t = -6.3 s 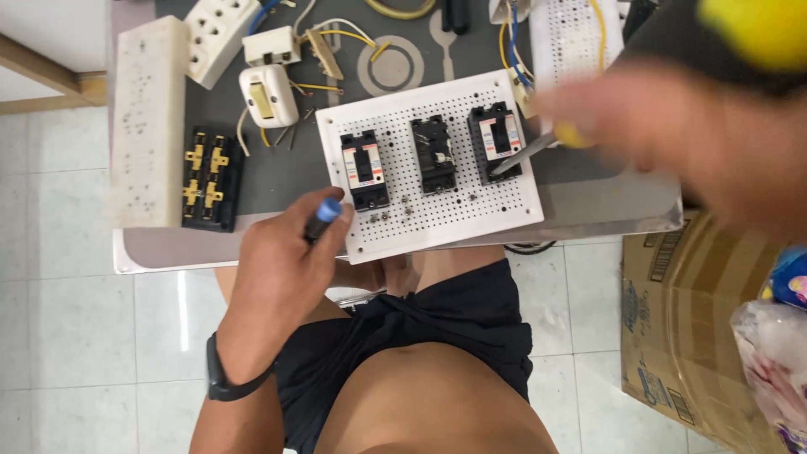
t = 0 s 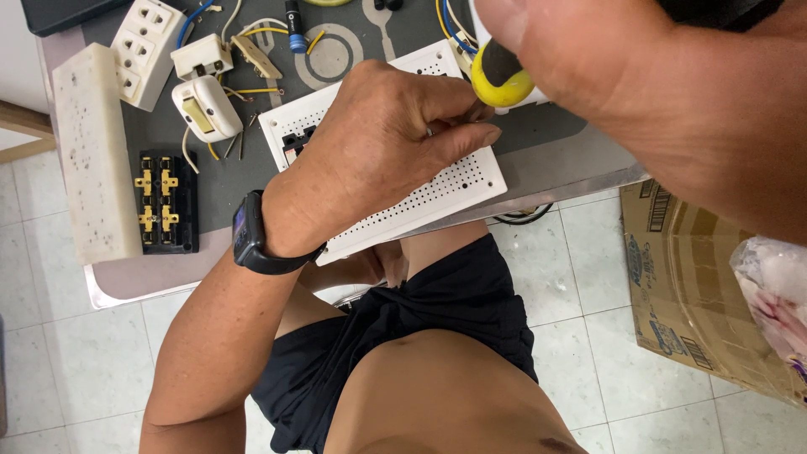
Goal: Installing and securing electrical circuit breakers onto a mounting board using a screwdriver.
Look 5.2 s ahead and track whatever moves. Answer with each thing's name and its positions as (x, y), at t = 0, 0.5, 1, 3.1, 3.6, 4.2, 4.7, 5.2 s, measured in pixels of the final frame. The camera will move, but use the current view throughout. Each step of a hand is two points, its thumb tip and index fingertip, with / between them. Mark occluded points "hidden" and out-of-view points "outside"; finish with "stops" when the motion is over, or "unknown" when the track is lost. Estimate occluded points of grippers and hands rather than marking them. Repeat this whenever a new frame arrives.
yellow and black screwdriver: hidden hidden (499, 79) hidden outside outside outside outside
thin black precision screwdriver: (380, 4) (380, 4) (380, 4) (380, 4) (380, 4) (380, 4) (401, 31) (430, 67)
left hand: (496, 131)/(454, 147) (504, 131)/(470, 144) (504, 130)/(444, 144) (499, 113)/(481, 113) unknown

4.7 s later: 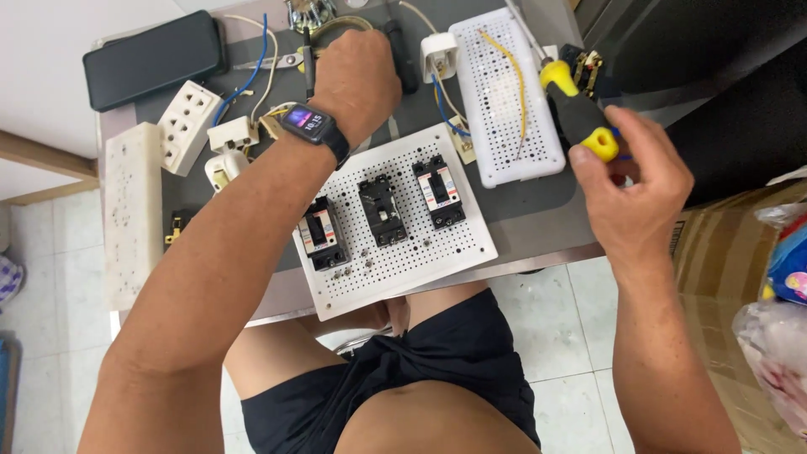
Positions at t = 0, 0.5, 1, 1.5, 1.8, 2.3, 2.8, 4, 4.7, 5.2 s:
yellow and black screwdriver: (560, 83) (553, 100) stops
thin black precision screwdriver: (406, 132) (428, 173) (450, 217) (476, 188) (466, 190) hidden hidden hidden hidden (542, 239)
left hand: (384, 74)/(376, 78) (368, 93)/(374, 90) (421, 212)/(382, 204) (280, 253)/(275, 249) (279, 251)/(271, 242) (276, 250)/(268, 241) (278, 251)/(273, 242) (282, 251)/(281, 245) (282, 257)/(281, 250) (300, 104)/(308, 103)
right hand: (584, 147)/(607, 111) (619, 144)/(631, 123) (453, 185)/(454, 184) (463, 185)/(469, 162) (457, 183)/(455, 159) (424, 188)/(418, 190) (426, 199)/(401, 187) (446, 206)/(396, 186) (452, 199)/(410, 151) (535, 236)/(547, 195)

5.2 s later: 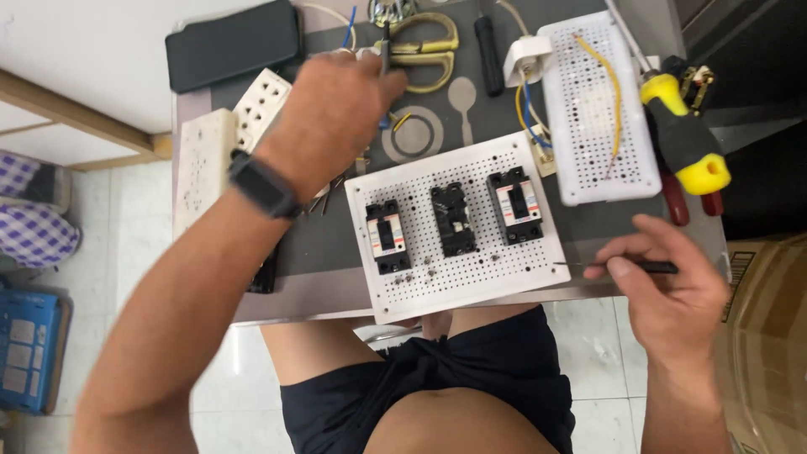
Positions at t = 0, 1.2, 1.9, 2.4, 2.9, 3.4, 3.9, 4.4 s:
blue-capped black screwdriver: (385, 69) (508, 230) (519, 227) (522, 224) (525, 223) (526, 225) (531, 200) (533, 205)
left hand: (375, 98)/(383, 98) (515, 240)/(506, 220) (527, 239)/(518, 218) (528, 234)/(523, 218) (531, 234)/(524, 216) (531, 233)/(523, 216) (533, 211)/(525, 201) (530, 213)/(523, 203)
right hand: (613, 260)/(634, 218) (636, 246)/(649, 210) (633, 249)/(646, 213) stops

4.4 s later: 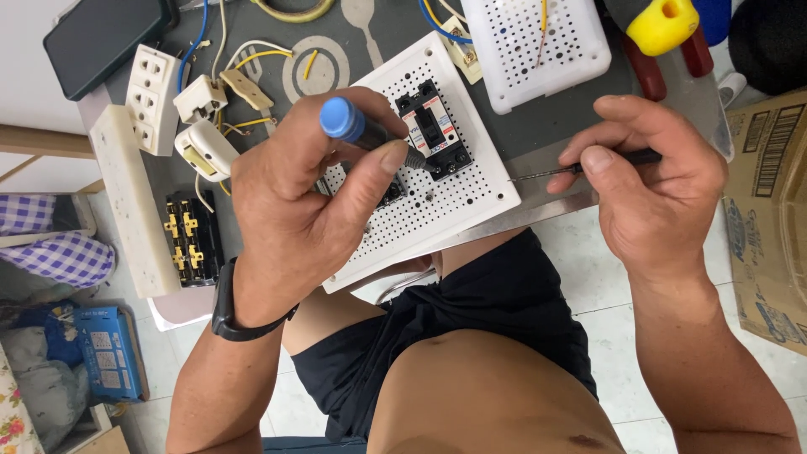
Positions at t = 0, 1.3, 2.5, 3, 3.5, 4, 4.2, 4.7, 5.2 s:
blue-capped black screwdriver: (372, 136) (383, 164) (421, 140) (409, 144) (401, 137) (394, 156) (393, 154) (413, 156) hidden
left hand: (396, 143)/(383, 133) (439, 150)/(389, 158) (421, 168)/(413, 157) (435, 171)/(416, 178) (434, 158)/(410, 185) (420, 159)/(413, 172) (415, 157)/(399, 176) (419, 158)/(402, 174) (425, 158)/(405, 176)
right hand: (590, 151)/(599, 104) (588, 153)/(598, 108) (419, 132)/(438, 68) (389, 131)/(357, 111) (375, 126)/(360, 113) (409, 134)/(320, 138) (386, 138)/(329, 145) (375, 119)/(361, 126) (387, 118)/(364, 136)

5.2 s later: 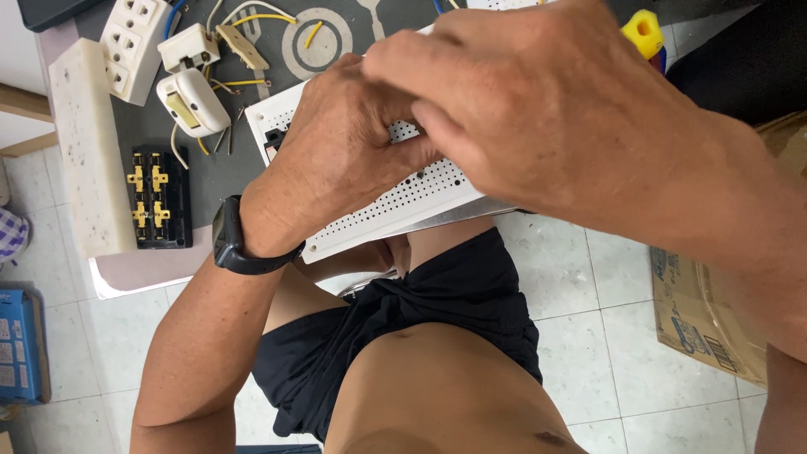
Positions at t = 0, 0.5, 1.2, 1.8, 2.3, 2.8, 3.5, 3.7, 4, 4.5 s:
blue-capped black screwdriver: hidden hidden hidden hidden (431, 118) (445, 121) (445, 124) (445, 123) (451, 128) (451, 132)
left hand: (438, 125)/(418, 140) (435, 133)/(432, 142) (458, 120)/(436, 128) (440, 159)/(425, 117) (355, 167)/(364, 133) (362, 179)/(363, 140) stops
right hand: (426, 68)/(403, 81) (456, 97)/(371, 95) (442, 59)/(368, 62) unknown

